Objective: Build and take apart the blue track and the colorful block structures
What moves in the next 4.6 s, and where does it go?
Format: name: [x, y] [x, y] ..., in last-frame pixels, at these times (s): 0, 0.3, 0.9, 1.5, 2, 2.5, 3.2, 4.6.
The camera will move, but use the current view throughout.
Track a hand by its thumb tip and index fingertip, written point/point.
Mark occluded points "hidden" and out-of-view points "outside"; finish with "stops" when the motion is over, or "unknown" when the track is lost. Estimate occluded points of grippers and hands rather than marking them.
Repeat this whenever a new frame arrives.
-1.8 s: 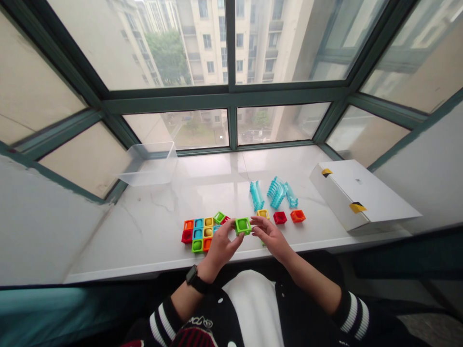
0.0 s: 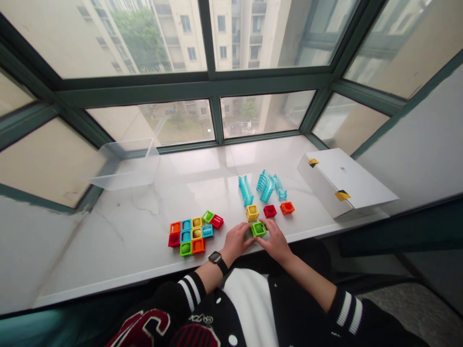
left hand: [255, 238]/[254, 228] [255, 238]/[254, 228] [255, 238]/[254, 228] [255, 239]/[254, 228] [256, 239]/[254, 228] [255, 240]/[254, 228] [256, 243]/[254, 228] [203, 228]/[209, 219]
right hand: [258, 235]/[258, 220] [257, 235]/[258, 220] [258, 235]/[258, 219] [262, 236]/[259, 222] [262, 236]/[260, 223] [261, 236]/[259, 222] [261, 236]/[259, 222] [212, 244]/[207, 227]

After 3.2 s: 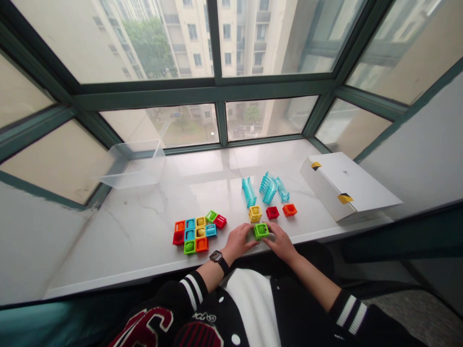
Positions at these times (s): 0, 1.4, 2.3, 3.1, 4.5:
blue cube block: [211, 230] [211, 232] [225, 225] [234, 226] [291, 211]
left hand: [258, 243]/[256, 229] [206, 228]/[213, 219] [206, 227]/[212, 219] [236, 238]/[232, 220] [207, 233]/[206, 223]
right hand: [264, 237]/[262, 223] [216, 243]/[211, 226] [230, 232]/[228, 220] [239, 236]/[238, 219] [288, 218]/[294, 202]

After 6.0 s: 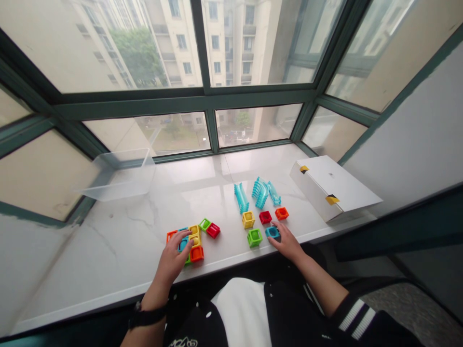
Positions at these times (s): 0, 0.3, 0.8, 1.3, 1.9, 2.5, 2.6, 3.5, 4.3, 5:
orange cube block: [197, 254] [197, 254] [197, 254] [195, 255] [210, 253] [212, 254] [212, 254] [214, 253] [216, 249] [217, 240]
green cube block: [205, 225] [205, 225] [205, 225] [205, 225] [218, 224] [222, 225] [222, 226] [222, 226] [224, 226] [226, 227]
red cube block: [213, 230] [213, 230] [213, 230] [213, 231] [227, 228] [222, 234] [222, 234] [225, 236] hidden hidden
multicolored cluster of joined cubes: [184, 242] [184, 242] [184, 242] [184, 243] [200, 241] stops
left hand: [192, 240]/[191, 234] [192, 241]/[191, 235] [192, 243]/[192, 238] [188, 245]/[188, 236] [202, 246]/[204, 237] [192, 249]/[196, 241] [193, 249]/[196, 241] [204, 252]/[213, 244] [204, 252]/[212, 244] [226, 247]/[222, 227]
right hand: [271, 237]/[270, 223] [271, 236]/[271, 222] [274, 229]/[274, 218] [260, 227]/[255, 218] [224, 252]/[217, 240] [220, 250]/[213, 239] [221, 250]/[213, 241] [223, 260]/[221, 255] [227, 246]/[227, 246] [227, 241]/[229, 240]

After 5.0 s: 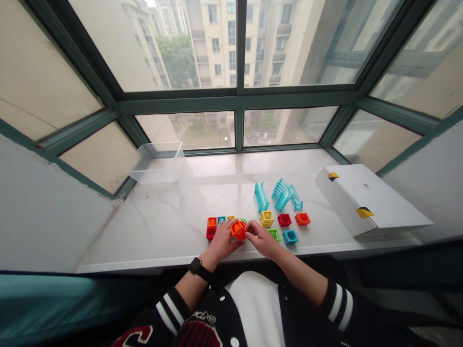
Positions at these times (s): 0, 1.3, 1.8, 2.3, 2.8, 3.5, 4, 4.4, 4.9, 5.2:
orange cube block: [238, 229] [242, 227] [240, 226] [244, 224] [286, 213] [308, 214] stops
green cube block: [244, 222] [220, 220] stops
left hand: [242, 241]/[240, 221] [223, 238]/[226, 226] [238, 235]/[237, 224] [239, 225]/[239, 222] [236, 228]/[234, 214] [224, 226]/[223, 221] stops
right hand: [245, 234]/[247, 233] [248, 233]/[250, 232] [246, 233]/[247, 231] [244, 233]/[244, 213] [280, 220]/[284, 205] [304, 219]/[309, 208] [300, 221]/[305, 211] stops

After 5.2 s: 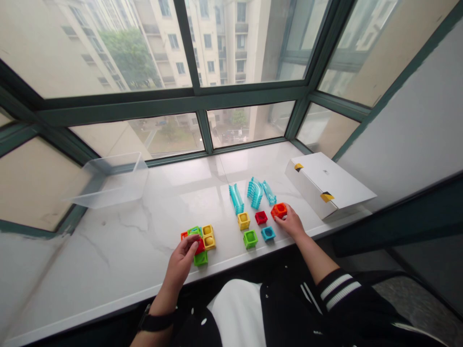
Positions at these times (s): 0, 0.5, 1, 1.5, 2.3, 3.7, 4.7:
green cube block: [195, 231] [195, 231] [195, 231] [196, 233] [205, 232] [259, 218] [256, 230]
left hand: [197, 242]/[199, 238] [198, 243]/[199, 237] [186, 239]/[187, 234] [201, 244]/[192, 235] [200, 250]/[200, 238] [200, 242]/[199, 231] [250, 248]/[247, 228]
right hand: [276, 216]/[280, 205] [276, 216]/[280, 205] [276, 216]/[283, 201] [288, 214]/[295, 195] [239, 235]/[230, 223] [258, 227]/[261, 215] [259, 238]/[257, 224]

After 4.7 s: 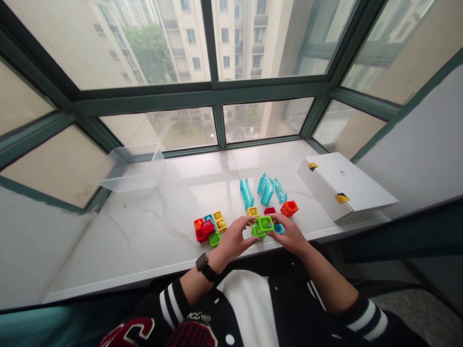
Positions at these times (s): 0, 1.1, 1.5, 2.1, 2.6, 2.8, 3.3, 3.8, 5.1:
left hand: [258, 239]/[257, 221] [256, 239]/[256, 227] [257, 239]/[256, 228] [258, 239]/[258, 226] [258, 239]/[257, 226] [258, 239]/[257, 227] [258, 239]/[257, 227] [237, 227]/[238, 220] [209, 230]/[204, 219]
right hand: [268, 231]/[267, 218] [266, 234]/[263, 222] [265, 234]/[263, 222] [266, 235]/[263, 222] [267, 239]/[259, 221] [266, 237]/[259, 221] [266, 238]/[260, 223] [267, 238]/[260, 221] [279, 220]/[278, 204]

